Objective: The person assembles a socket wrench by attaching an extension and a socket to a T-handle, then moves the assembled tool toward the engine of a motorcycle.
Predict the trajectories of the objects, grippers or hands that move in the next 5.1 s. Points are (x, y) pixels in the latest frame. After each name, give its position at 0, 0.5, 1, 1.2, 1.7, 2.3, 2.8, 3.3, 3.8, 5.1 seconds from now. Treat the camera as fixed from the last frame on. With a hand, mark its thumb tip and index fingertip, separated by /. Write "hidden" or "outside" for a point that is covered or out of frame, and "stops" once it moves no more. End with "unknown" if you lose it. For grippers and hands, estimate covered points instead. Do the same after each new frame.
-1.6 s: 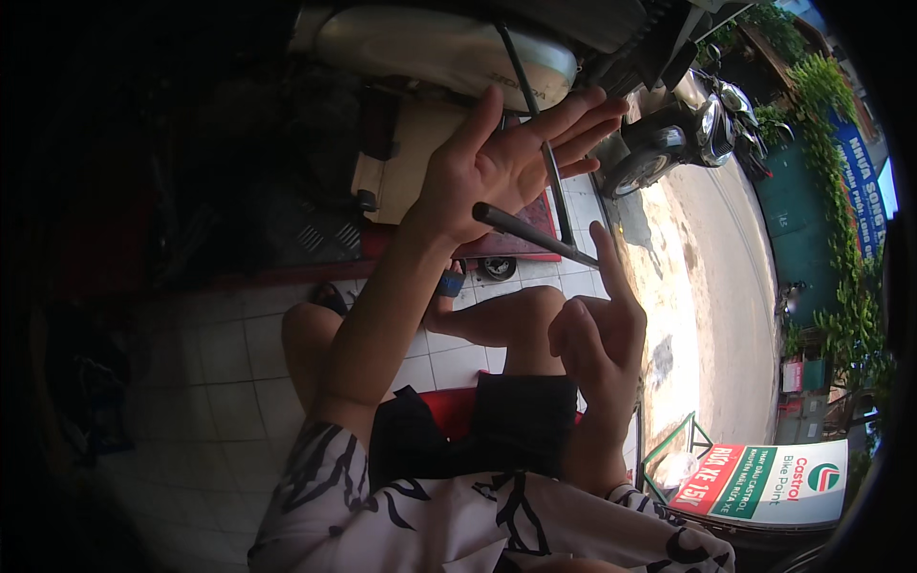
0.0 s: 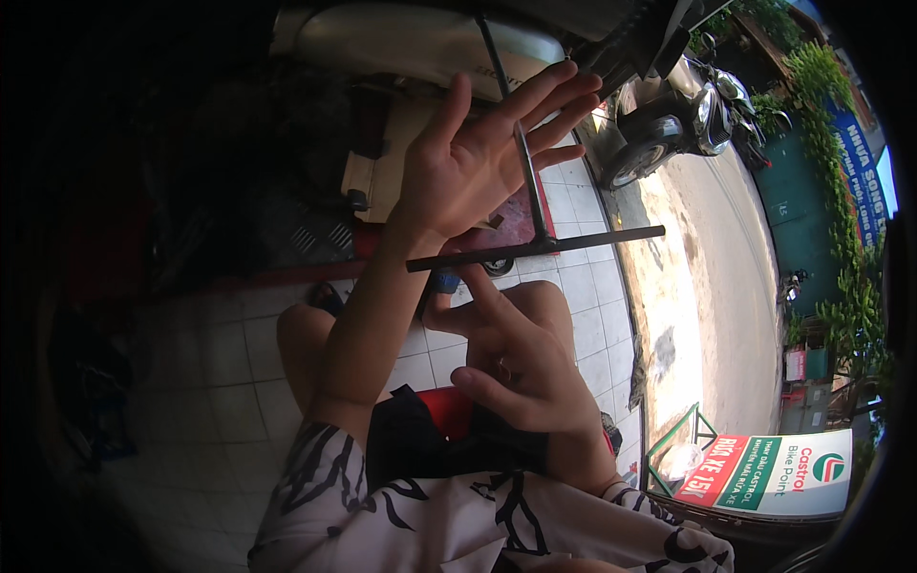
right hand: (463, 371)/(474, 250) (500, 321)/(529, 234) (522, 314)/(576, 211) (484, 338)/(509, 239) (499, 307)/(539, 219) (522, 269)/(509, 256) (532, 240)/(502, 249) (586, 265)/(636, 250) (569, 272)/(591, 226) (514, 309)/(557, 217)

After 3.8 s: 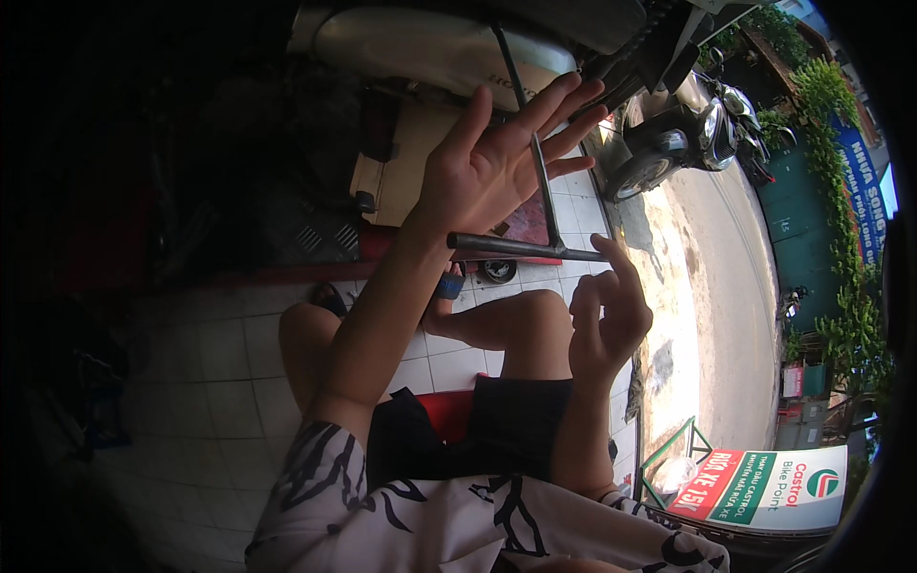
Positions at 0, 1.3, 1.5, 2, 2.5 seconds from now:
black metal T-handle socket wrench: (545, 189) (532, 190) (536, 192) (551, 188) (582, 180)
right hand: (573, 280)/(597, 236) (520, 314)/(564, 226) (490, 333)/(503, 246) (543, 293)/(596, 204) (564, 242)/(505, 242)

